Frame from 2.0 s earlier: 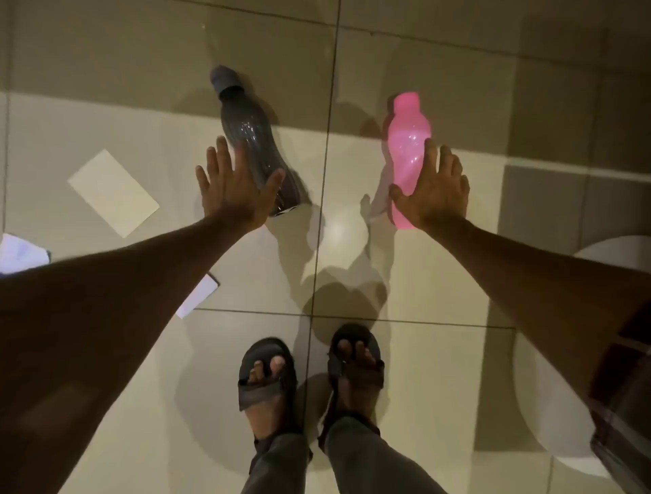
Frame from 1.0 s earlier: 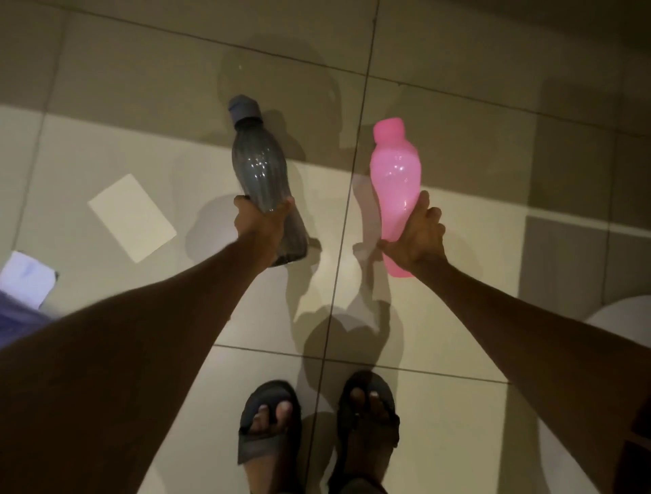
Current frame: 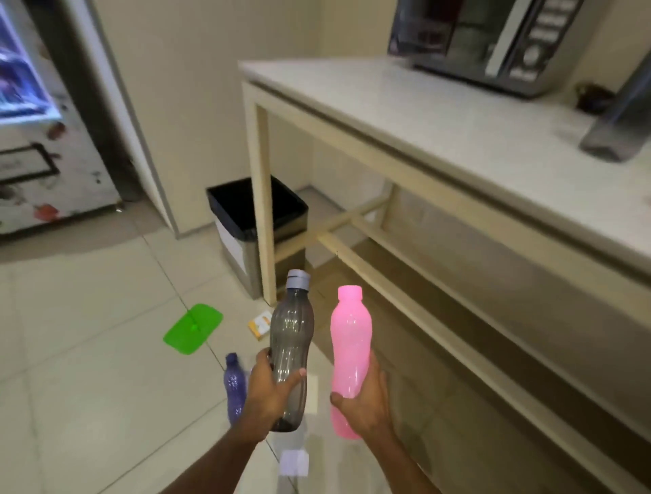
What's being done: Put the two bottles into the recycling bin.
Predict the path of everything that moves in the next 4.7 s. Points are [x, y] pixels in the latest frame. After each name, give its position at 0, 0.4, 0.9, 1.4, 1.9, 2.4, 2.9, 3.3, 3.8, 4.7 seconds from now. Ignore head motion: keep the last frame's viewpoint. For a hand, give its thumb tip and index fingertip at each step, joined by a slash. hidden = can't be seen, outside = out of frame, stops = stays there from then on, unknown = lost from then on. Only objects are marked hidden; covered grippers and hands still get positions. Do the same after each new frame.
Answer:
dark grey bottle with grey-blue cap: [291, 348] [153, 308] outside outside outside outside [86, 106] [158, 127] [213, 153] [254, 218]
bright pink plastic bottle: [350, 359] [244, 303] outside outside outside [23, 104] [111, 113] [174, 133] [221, 158] [258, 224]
left hand: [303, 372]/[279, 351] [174, 336]/[137, 314] outside outside outside outside [77, 107]/[81, 108] [149, 125]/[153, 129] [207, 149]/[209, 153] [251, 216]/[254, 213]
right hand: [329, 399]/[366, 352] [208, 362]/[264, 292] outside outside outside outside/[36, 102] [83, 120]/[121, 115] [151, 137]/[182, 137] [204, 155]/[226, 164] [251, 217]/[264, 230]

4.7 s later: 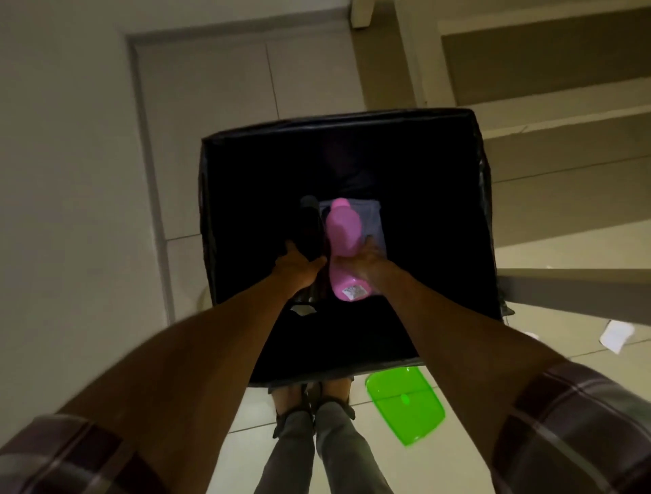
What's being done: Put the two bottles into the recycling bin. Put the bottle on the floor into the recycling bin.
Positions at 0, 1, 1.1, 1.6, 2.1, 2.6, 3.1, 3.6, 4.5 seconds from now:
dark grey bottle with grey-blue cap: [308, 247] [299, 260] stops
bright pink plastic bottle: [346, 247] [327, 283] stops
dark purple plastic bottle: [545, 379] [545, 379] [545, 379] [545, 379] [545, 379] [545, 379] [545, 379] [545, 379] [560, 394]
left hand: [324, 256]/[291, 240] [319, 315]/[291, 265] [316, 339]/[285, 282] outside/[363, 421] outside outside outside/[602, 465] [547, 431]/[530, 396] [531, 422]/[509, 393]
right hand: [330, 260]/[364, 242] [343, 308]/[373, 264] [347, 333]/[384, 281] outside/[475, 454] outside outside outside [588, 430]/[594, 397] [567, 416]/[575, 383]

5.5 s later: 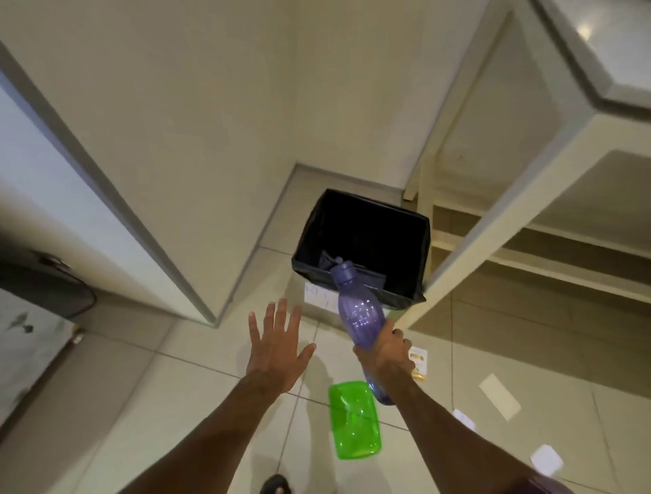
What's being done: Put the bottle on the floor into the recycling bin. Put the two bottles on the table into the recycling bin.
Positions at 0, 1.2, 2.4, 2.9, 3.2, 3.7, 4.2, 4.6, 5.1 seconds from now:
dark purple plastic bottle: [364, 328] [362, 247] [362, 263] [362, 265] [362, 265] [362, 265] [362, 265] hidden hidden
left hand: [313, 339]/[296, 301] [334, 236]/[329, 216] [329, 243]/[329, 225] [338, 227]/[337, 209] [349, 181]/[347, 157] [373, 135]/[371, 103] [436, 172]/[448, 125] outside unknown
right hand: [356, 347]/[385, 327] [352, 241]/[377, 255] [353, 267]/[370, 270] [350, 232]/[368, 232] [362, 184]/[384, 182] [386, 144]/[424, 137] [449, 192]/[522, 187] outside unknown

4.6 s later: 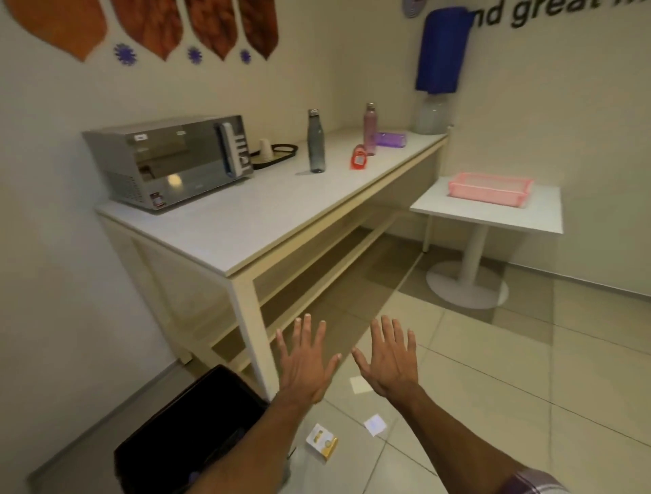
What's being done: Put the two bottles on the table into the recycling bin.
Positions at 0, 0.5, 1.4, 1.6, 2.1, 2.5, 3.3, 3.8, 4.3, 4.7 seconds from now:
translucent pink bottle with steel cap: [370, 129] [370, 129] [370, 129] [370, 129] [370, 129] [370, 129] [367, 130] [365, 127] [369, 117] [371, 112]
translucent violet bottle with steel cap: [391, 140] [391, 140] [391, 140] [391, 140] [391, 140] [391, 140] [391, 140] [387, 141] [386, 134] [387, 125]
left hand: [341, 350]/[321, 315] [470, 285]/[447, 257] [461, 192]/[445, 177] [450, 181]/[435, 169] [437, 147]/[423, 137] [407, 131]/[393, 122] [376, 128]/[361, 123] [374, 125]/[360, 119] [378, 117]/[364, 109] [380, 111]/[365, 103]
right hand: [354, 345]/[374, 316] [491, 284]/[506, 263] [478, 196]/[489, 182] [467, 185]/[475, 173] [447, 152]/[450, 141] [419, 138]/[423, 128] [388, 130]/[389, 123] [386, 142]/[385, 132] [385, 135]/[384, 124] [385, 124]/[386, 114]

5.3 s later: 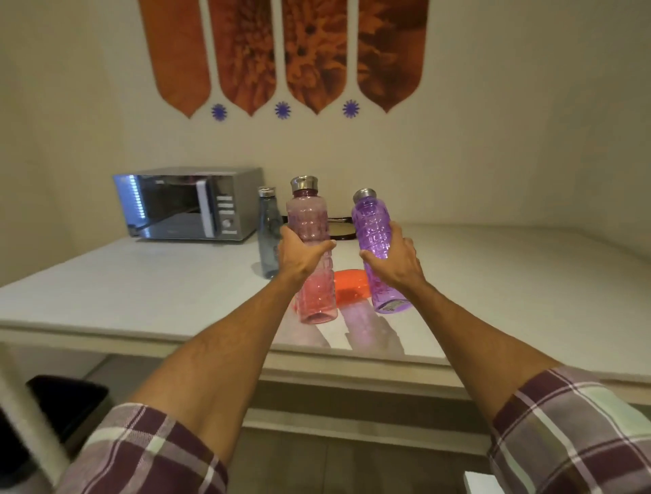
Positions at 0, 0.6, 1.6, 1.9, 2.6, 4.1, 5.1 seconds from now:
translucent pink bottle with steel cap: [311, 251] [123, 398] hidden hidden outside outside [51, 450]
translucent violet bottle with steel cap: [378, 252] [204, 350] outside outside outside outside [55, 455]
left hand: [335, 242]/[298, 229] [145, 373]/[85, 371] unknown
right hand: [360, 253]/[388, 225] [176, 366]/[211, 310] unknown

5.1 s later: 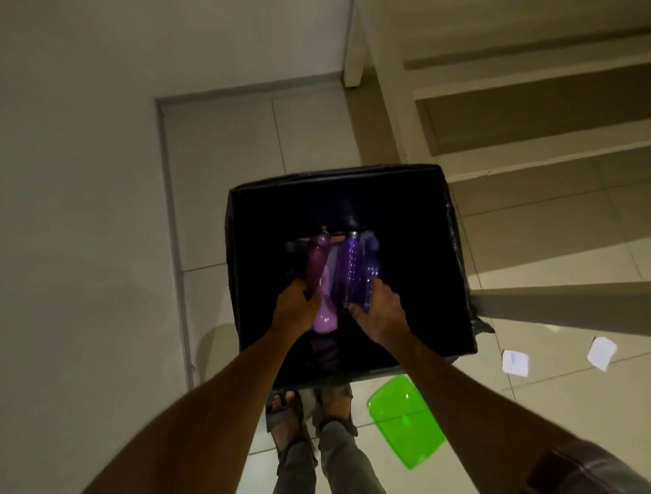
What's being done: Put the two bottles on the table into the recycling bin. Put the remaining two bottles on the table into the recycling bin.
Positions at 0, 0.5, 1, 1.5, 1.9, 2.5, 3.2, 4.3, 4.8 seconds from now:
left hand: [318, 291]/[312, 289] [315, 340]/[316, 333] outside unknown
right hand: [350, 307]/[369, 285] [357, 338]/[356, 324] outside unknown

